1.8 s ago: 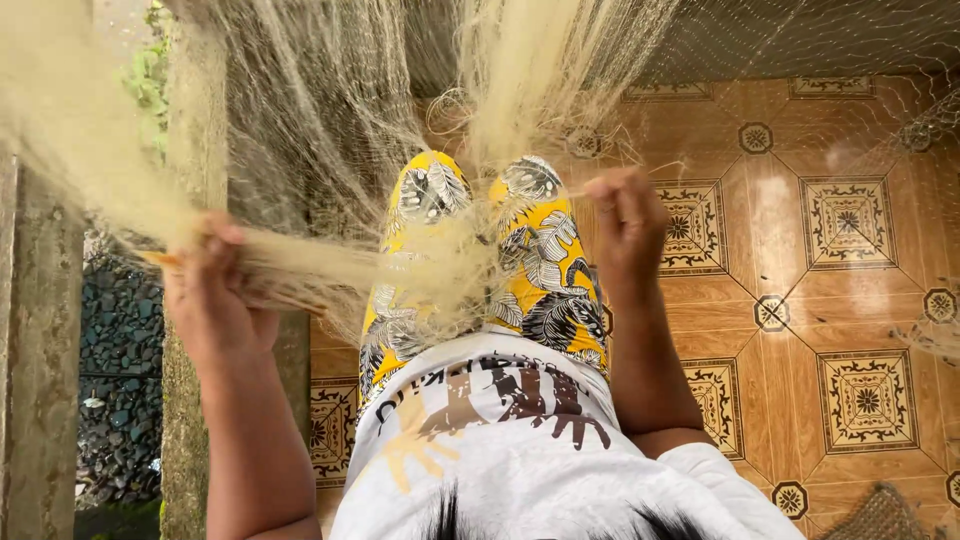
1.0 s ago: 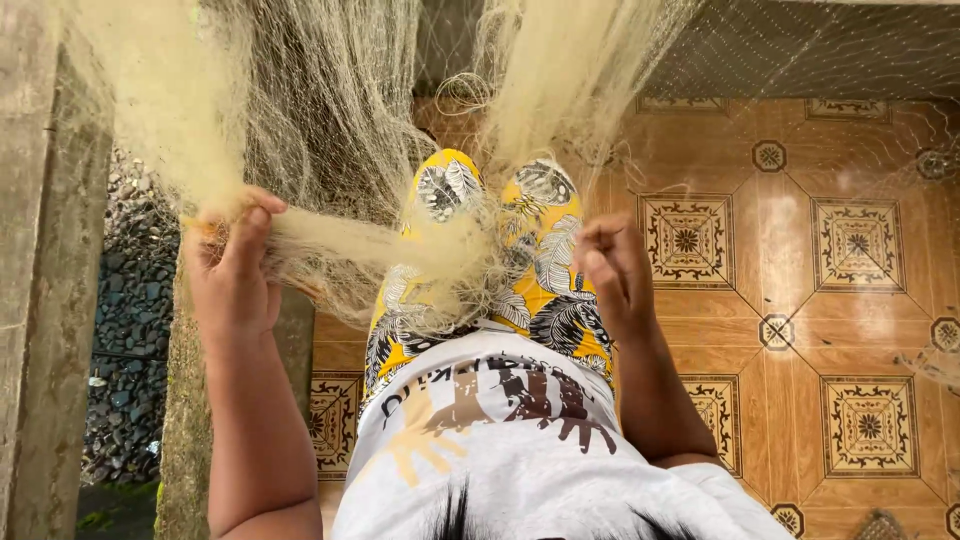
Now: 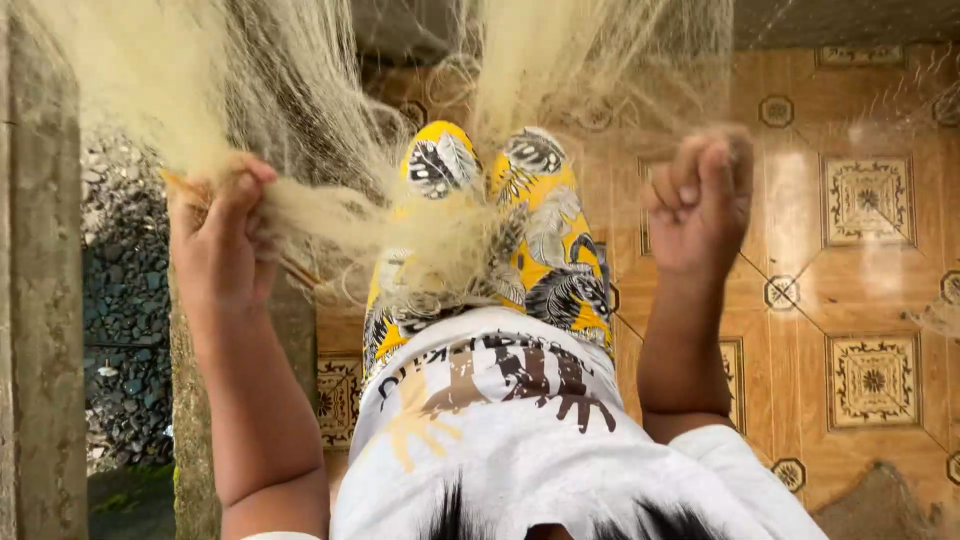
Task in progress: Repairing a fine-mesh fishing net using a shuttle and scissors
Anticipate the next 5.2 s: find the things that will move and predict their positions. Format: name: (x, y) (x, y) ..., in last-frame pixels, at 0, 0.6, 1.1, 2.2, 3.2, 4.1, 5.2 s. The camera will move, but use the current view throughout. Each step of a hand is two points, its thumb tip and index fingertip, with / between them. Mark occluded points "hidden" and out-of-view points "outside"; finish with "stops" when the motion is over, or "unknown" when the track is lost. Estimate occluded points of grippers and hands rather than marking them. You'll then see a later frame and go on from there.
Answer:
pale fine-mesh fishing net: (398, 165) (400, 173) (401, 172) (448, 158) (417, 149) (432, 117) (452, 106)
orange netting shuttle: (237, 229) (240, 221) (246, 222) (458, 293) (444, 269) (361, 220) (343, 221)
left hand: (253, 178)/(230, 157) (259, 169)/(236, 163) (274, 175)/(260, 158) (482, 265)/(481, 237) (475, 247)/(509, 198) (372, 189)/(362, 123) (345, 183)/(320, 118)
right hand: (724, 156)/(708, 152) (640, 123)/(662, 99) (677, 121)/(638, 129) (480, 255)/(486, 227) (430, 314)/(423, 292) (497, 278)/(473, 260) (758, 127)/(729, 120)

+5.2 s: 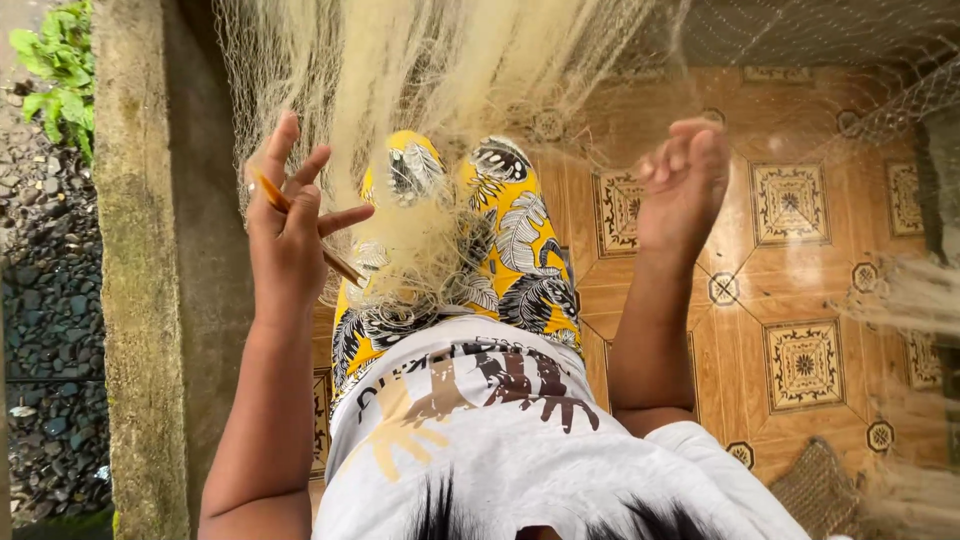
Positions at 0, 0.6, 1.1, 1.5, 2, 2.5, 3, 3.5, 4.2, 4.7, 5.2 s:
pale fine-mesh fishing net: (420, 112) (437, 134) (436, 137) (439, 143) (433, 145) (426, 139) (417, 137) (412, 139) (406, 150) (409, 181) (401, 184)
orange netting shuttle: (309, 231) (298, 234) (299, 251) (307, 256) (420, 229) (538, 200) (519, 215) (519, 206) (493, 214) (502, 284) (511, 352)
left hand: (310, 191)/(281, 124) (304, 201)/(297, 132) (298, 214)/(310, 155) (313, 223)/(324, 164) (494, 350)/(504, 342) (603, 221)/(576, 150) (569, 203)/(559, 194) (579, 203)/(564, 202) (553, 208)/(533, 197) (445, 317)/(442, 327) (569, 356)/(571, 342)
right hand: (706, 133)/(680, 127) (698, 150)/(696, 149) (662, 188)/(716, 180) (674, 175)/(659, 156) (650, 194)/(652, 151) (594, 211)/(599, 185) (600, 229)/(593, 189) (581, 234)/(579, 188) (605, 205)/(588, 205) (605, 205)/(595, 206) (607, 198)/(599, 199)

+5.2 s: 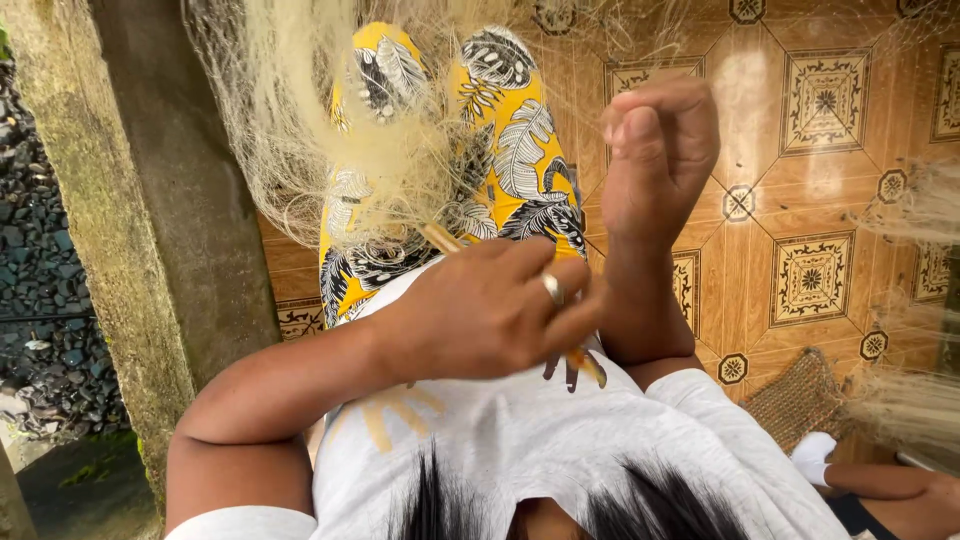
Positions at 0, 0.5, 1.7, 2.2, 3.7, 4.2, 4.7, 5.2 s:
pale fine-mesh fishing net: (367, 98) (366, 99) (381, 102) (373, 116) (386, 98) (387, 103) (313, 83) (396, 107)
orange netting shuttle: (513, 303) (604, 314) (518, 231) (542, 319) (477, 170) (485, 191) (490, 203) (493, 211)
metal scissors: hidden (487, 247) (487, 247) (487, 247) (549, 200) (524, 233) (413, 171) (454, 190)
left hand: (580, 307)/(584, 291) (636, 327)/(647, 312) (526, 237)/(517, 235) (547, 303)/(570, 296) (540, 157)/(528, 162) (541, 187)/(542, 191) (455, 136)/(443, 145) (534, 196)/(543, 198)
right hand: (639, 110)/(627, 111) (607, 82)/(599, 84) (610, 75)/(598, 77) (617, 75)/(604, 79) (646, 64)/(635, 70) (639, 68)/(627, 73) (606, 69)/(593, 72) (592, 69)/(580, 71)

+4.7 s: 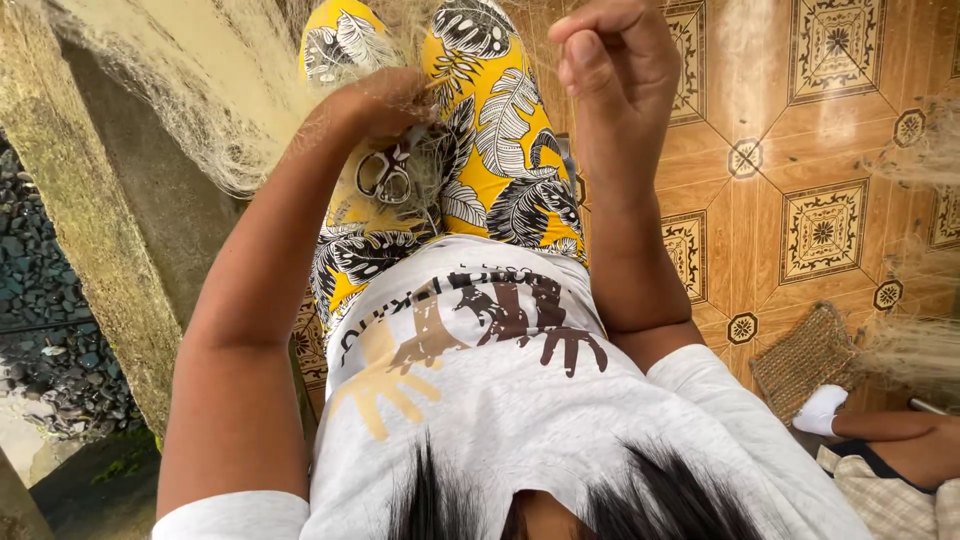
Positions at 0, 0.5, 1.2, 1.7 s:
pale fine-mesh fishing net: (270, 75) (352, 99) (315, 105) (319, 87)
orange netting shuttle: (476, 187) (482, 192) (476, 201) (471, 207)
metal scissors: (394, 158) (439, 174) (500, 197) (501, 199)
left hand: (436, 116)/(424, 127) (524, 173)/(533, 175) (464, 215)/(467, 214) (451, 218)/(454, 214)

